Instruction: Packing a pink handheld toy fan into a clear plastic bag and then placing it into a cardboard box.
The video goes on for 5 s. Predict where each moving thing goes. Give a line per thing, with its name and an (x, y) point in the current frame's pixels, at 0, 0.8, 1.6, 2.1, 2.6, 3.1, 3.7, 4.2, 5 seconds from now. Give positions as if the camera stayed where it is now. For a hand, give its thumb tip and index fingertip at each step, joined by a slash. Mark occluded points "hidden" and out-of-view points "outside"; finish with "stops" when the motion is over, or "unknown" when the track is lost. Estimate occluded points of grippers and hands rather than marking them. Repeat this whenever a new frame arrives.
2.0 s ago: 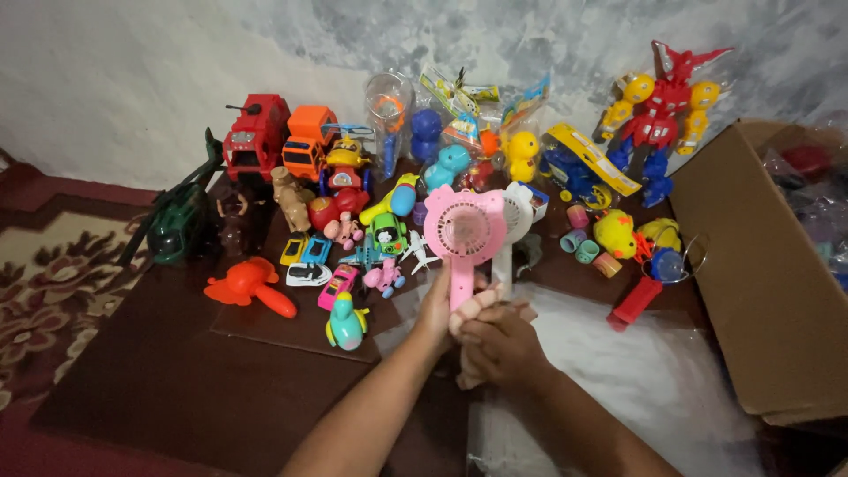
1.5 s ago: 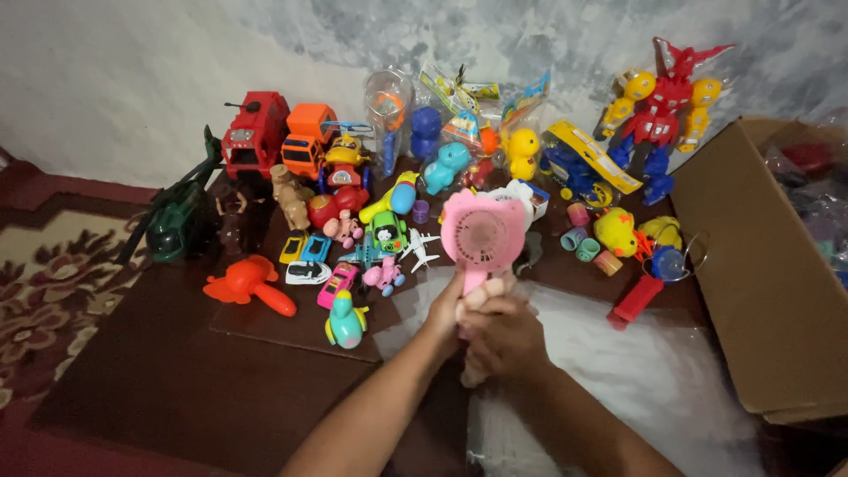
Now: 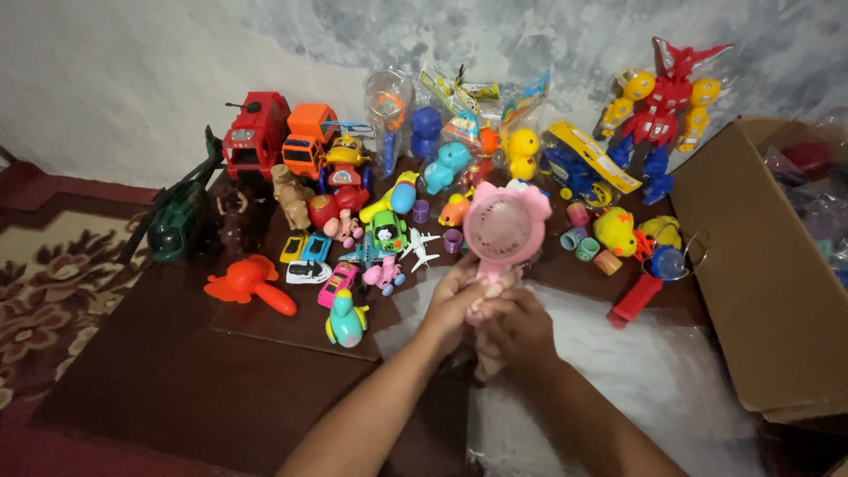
pink handheld toy fan: (502, 240) (504, 262) (534, 276) (520, 258) (543, 294) (535, 293) (526, 293) (493, 310) (542, 280)
beige striped cloth: (488, 311) (528, 311) (580, 286) (553, 251) (588, 286) (553, 272) (568, 276) (553, 265) (616, 268)
left hand: (483, 276)/(475, 255) (493, 288)/(495, 279) (512, 312)/(513, 287) (502, 308)/(498, 277) (529, 347)/(522, 295) (509, 332)/(506, 315) (504, 323)/(512, 276) (503, 308)/(500, 291) (521, 313)/(517, 284)
right hand: (484, 314)/(485, 308) (565, 263)/(562, 263) (604, 253)/(605, 254) (517, 285)/(530, 264) (594, 260)/(614, 244) (491, 301)/(494, 292) (557, 278)/(556, 256) (497, 304)/(500, 288) (681, 237)/(649, 246)

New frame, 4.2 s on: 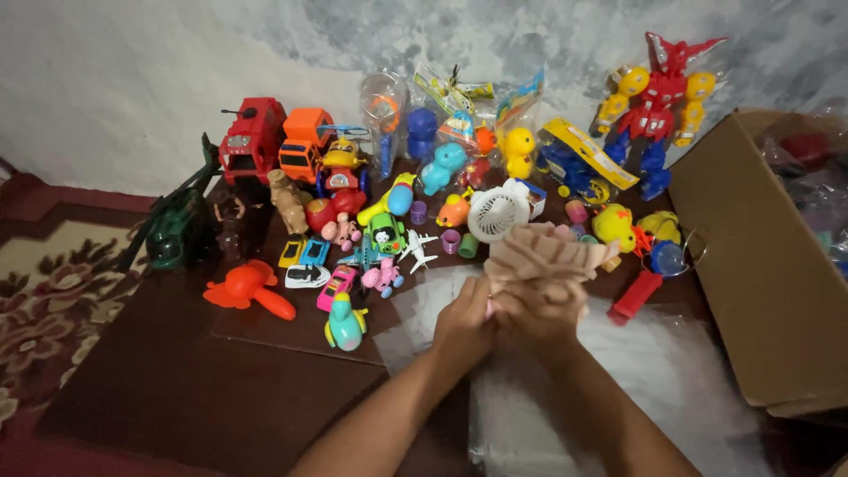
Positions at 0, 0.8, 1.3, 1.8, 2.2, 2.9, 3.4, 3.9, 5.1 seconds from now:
pink handheld toy fan: (490, 307) (539, 277) (523, 259) (472, 237) (478, 244) (517, 263) (591, 238) (613, 226) (688, 254)
beige striped cloth: (543, 261) (607, 264) (548, 299) (470, 317) (586, 246) (569, 235) stops
clear plastic bag: hidden hidden hidden hidden hidden hidden (457, 331) (459, 334) (529, 329)
left hand: (500, 306)/(497, 289) (519, 311)/(515, 281) (505, 291)/(507, 271) (455, 270)/(450, 248) (469, 270)/(466, 254) (510, 294)/(503, 280) (548, 423)/(562, 368) (550, 396)/(544, 332) (496, 288)/(485, 292)
right hand: (494, 302)/(497, 286) (676, 231)/(644, 241) (597, 242)/(584, 246) (467, 319)/(485, 285) (610, 233)/(627, 236) (518, 289)/(513, 260) (587, 248)/(584, 234) (605, 238)/(601, 226) (699, 263)/(657, 254)

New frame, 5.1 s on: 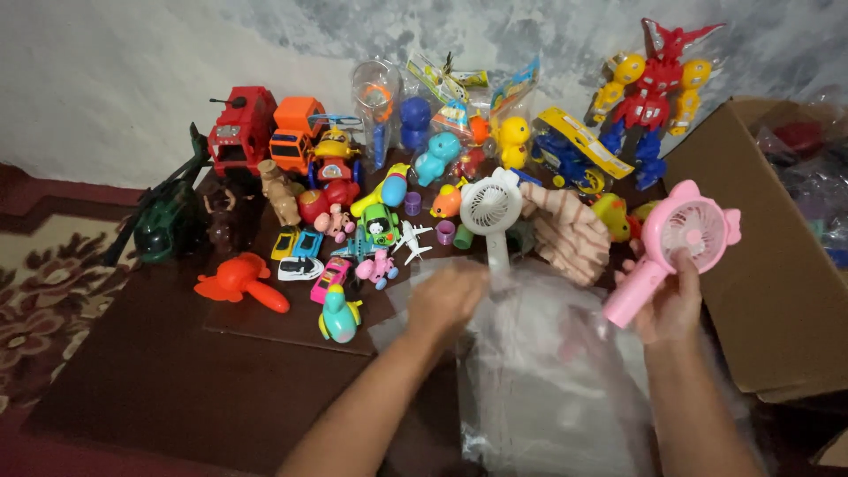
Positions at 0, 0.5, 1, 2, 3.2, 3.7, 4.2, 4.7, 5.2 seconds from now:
pink handheld toy fan: (680, 242) (645, 255) (555, 292) (592, 275) (579, 274) (579, 274) (523, 322) (484, 352) (597, 280)
clear plastic bag: (523, 318) (448, 270) (498, 244) (524, 255) (524, 237) (480, 250) (450, 221) (456, 227) (523, 241)
left hand: (490, 278)/(480, 282) (402, 238)/(395, 224) (475, 269)/(462, 252) (450, 248)/(473, 256) (463, 265)/(461, 271) (419, 238)/(409, 253) (455, 268)/(450, 278) (483, 292)/(473, 262) (461, 260)/(465, 294)
right hand: (690, 251)/(649, 243) (649, 255)/(616, 255) (567, 297)/(548, 307) (601, 276)/(578, 287) (587, 278)/(570, 288) (586, 279)/(573, 286) (515, 351)/(510, 292) (501, 378)/(488, 301) (618, 285)/(588, 283)

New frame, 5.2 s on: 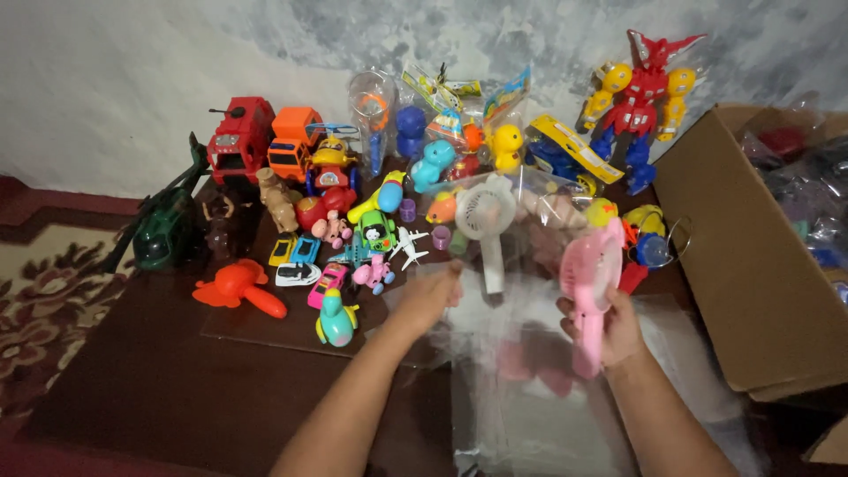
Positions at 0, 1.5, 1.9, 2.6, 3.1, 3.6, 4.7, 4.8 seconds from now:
pink handheld toy fan: (591, 284) (632, 278) (610, 266) (607, 268) (615, 265) (608, 265) (554, 270) (553, 270)
clear plastic bag: (517, 245) (464, 287) (488, 261) (458, 244) (449, 246) (444, 247) (432, 246) (432, 247)
left hand: (455, 265)/(461, 298) (404, 231)/(412, 227) (364, 241)/(424, 223) (470, 282)/(455, 259) (466, 279)/(460, 257) (468, 274)/(460, 255) (491, 300)/(463, 261) (491, 302)/(461, 260)
right hand: (612, 288)/(582, 286) (650, 268)/(620, 279) (626, 260)/(593, 259) (610, 272)/(606, 265) (631, 265)/(611, 267) (623, 268)/(612, 264) (582, 283)/(562, 276) (590, 276)/(561, 269)

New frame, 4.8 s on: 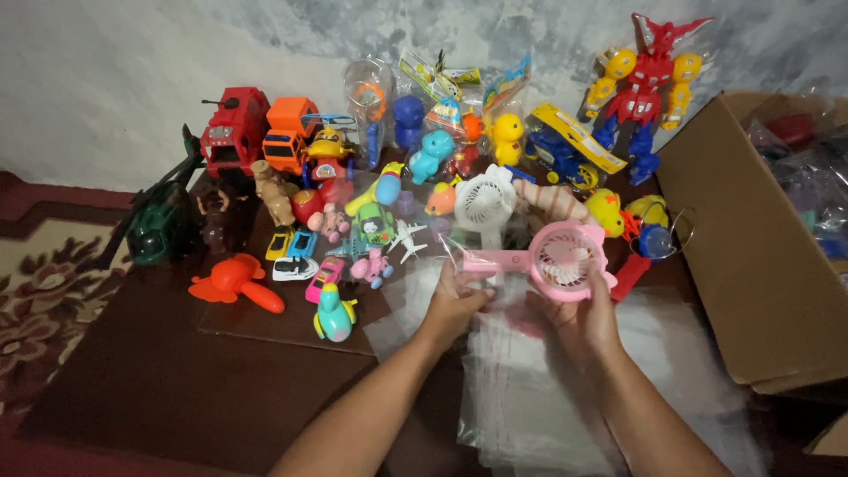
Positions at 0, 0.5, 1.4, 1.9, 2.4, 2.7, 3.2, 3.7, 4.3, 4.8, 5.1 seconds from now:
pink handheld toy fan: (553, 261) (526, 274) (530, 259) (523, 261) (527, 260) (532, 255) (538, 250) (543, 243) (554, 236) (562, 240) (568, 237)
clear plastic bag: (431, 238) (425, 243) (445, 230) (447, 226) (468, 224) (475, 217) (491, 217) (518, 232) (546, 240) (555, 238) (558, 245)
left hand: (490, 293)/(460, 252) (479, 293)/(440, 246) (499, 318)/(477, 241) (500, 321)/(490, 245) (506, 329)/(492, 270) (511, 337)/(513, 319) (492, 365)/(503, 353) (510, 368)/(491, 369) (540, 356)/(492, 344) (529, 316)/(491, 269) (521, 337)/(513, 290)
right hand: (590, 267)/(561, 260) (570, 278)/(540, 275) (571, 277)/(548, 283) (542, 287)/(525, 293) (530, 300)/(522, 287) (541, 297)/(536, 284) (541, 296)/(540, 287) (551, 294)/(554, 302) (563, 278)/(564, 285) (544, 287)/(558, 271) (557, 284)/(568, 267)

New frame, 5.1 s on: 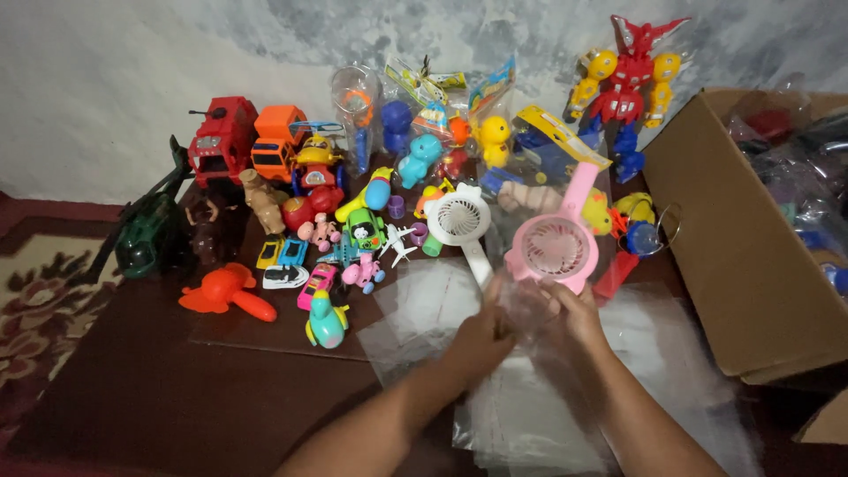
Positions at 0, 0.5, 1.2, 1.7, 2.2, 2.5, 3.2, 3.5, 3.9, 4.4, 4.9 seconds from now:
pink handheld toy fan: (556, 237) (566, 236) (550, 242) (505, 256) (450, 228) (429, 226) (475, 259) (508, 263) (509, 308) (506, 308) (521, 299)
clear plastic bag: (547, 245) (555, 261) (549, 271) (541, 273) (492, 240) (451, 241) (477, 284) (498, 274) (522, 293) (521, 293) (538, 257)
left hand: (513, 337)/(504, 291) (532, 365)/(554, 338) (483, 276)/(449, 244) (503, 297)/(494, 280) (465, 261)/(447, 247) (463, 252)/(434, 272) (506, 303)/(479, 293) (522, 317)/(493, 273) (447, 258)/(472, 254) (470, 267)/(474, 267) (458, 256)/(456, 254)
right hand: (547, 284)/(558, 267) (563, 280)/(561, 262) (541, 284)/(540, 276) (515, 298)/(513, 295) (598, 262)/(591, 261) (561, 282)/(559, 290) (514, 291)/(512, 298) (549, 271)/(557, 289) (558, 277)/(556, 272) (578, 261)/(565, 266) (598, 256)/(590, 260)

